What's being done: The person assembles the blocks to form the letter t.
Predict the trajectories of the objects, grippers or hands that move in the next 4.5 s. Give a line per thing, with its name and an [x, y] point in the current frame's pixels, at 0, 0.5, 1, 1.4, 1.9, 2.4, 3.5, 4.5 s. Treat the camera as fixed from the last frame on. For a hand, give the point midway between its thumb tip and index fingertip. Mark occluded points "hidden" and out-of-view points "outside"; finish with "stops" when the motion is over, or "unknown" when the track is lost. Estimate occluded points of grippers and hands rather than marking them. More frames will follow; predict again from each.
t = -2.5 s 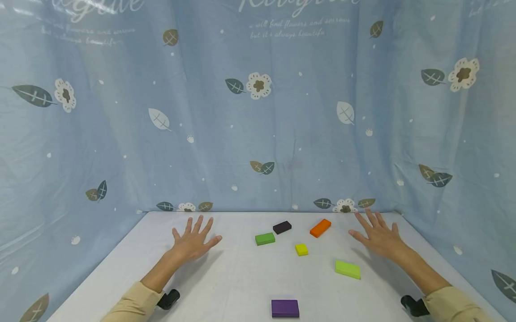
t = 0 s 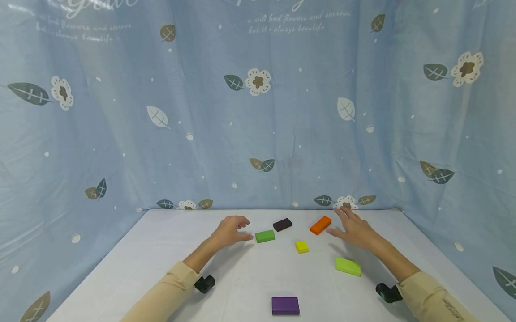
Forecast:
left hand: [249, 233] [257, 236] [258, 239] [258, 240] [258, 241] [257, 241] [252, 239] [252, 239]
right hand: [331, 221] [328, 222] [327, 222] [327, 223] [327, 222] [327, 222] [322, 230] [322, 230]

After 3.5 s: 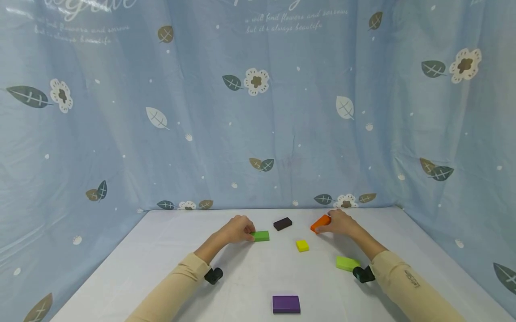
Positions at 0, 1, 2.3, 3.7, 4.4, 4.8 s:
long orange block: [321, 223] [320, 223] [320, 222] [316, 222] [312, 224] [308, 224]
right hand: [322, 229] [322, 229] [322, 229] [316, 225] [312, 226] [308, 227]

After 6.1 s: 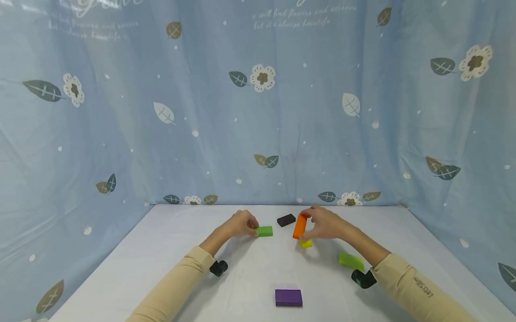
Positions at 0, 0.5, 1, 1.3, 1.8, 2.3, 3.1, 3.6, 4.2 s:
long orange block: [300, 226] [295, 233] [289, 239] [288, 240] [288, 244] [290, 247] stops
right hand: [299, 229] [293, 235] [288, 241] [286, 243] [286, 245] [288, 249] stops

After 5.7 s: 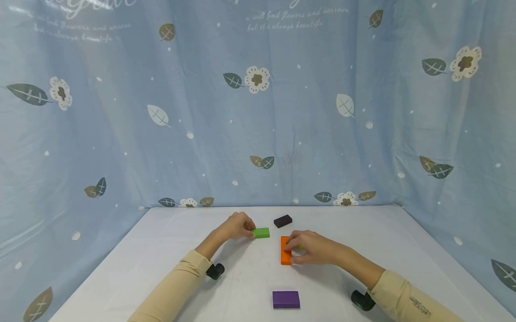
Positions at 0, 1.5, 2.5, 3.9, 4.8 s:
green block: [260, 233] [262, 233] [271, 232] [277, 234] [277, 234]
left hand: [253, 235] [253, 236] [263, 235] [269, 236] [269, 236]

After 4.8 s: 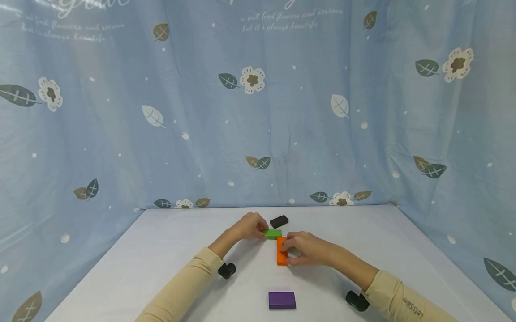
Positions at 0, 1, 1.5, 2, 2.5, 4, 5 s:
left hand: [265, 237] [265, 237] [268, 238] [275, 246] [273, 248] stops
right hand: [283, 260] [282, 261] [282, 260] [282, 260] [287, 252] [322, 249] [347, 265]

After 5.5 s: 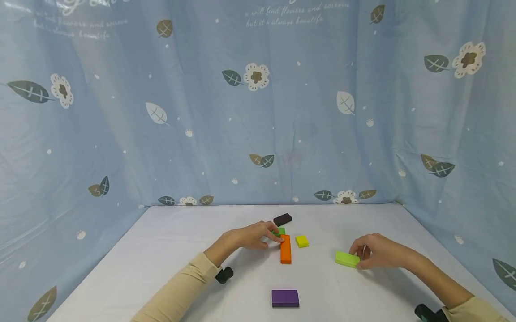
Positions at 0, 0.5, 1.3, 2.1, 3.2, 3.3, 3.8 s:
lime green block: [347, 259] [347, 260] [346, 255] [337, 242] [321, 232] [319, 231] [316, 229]
right hand: [354, 266] [354, 266] [352, 258] [343, 245] [325, 234] [323, 234] [319, 232]

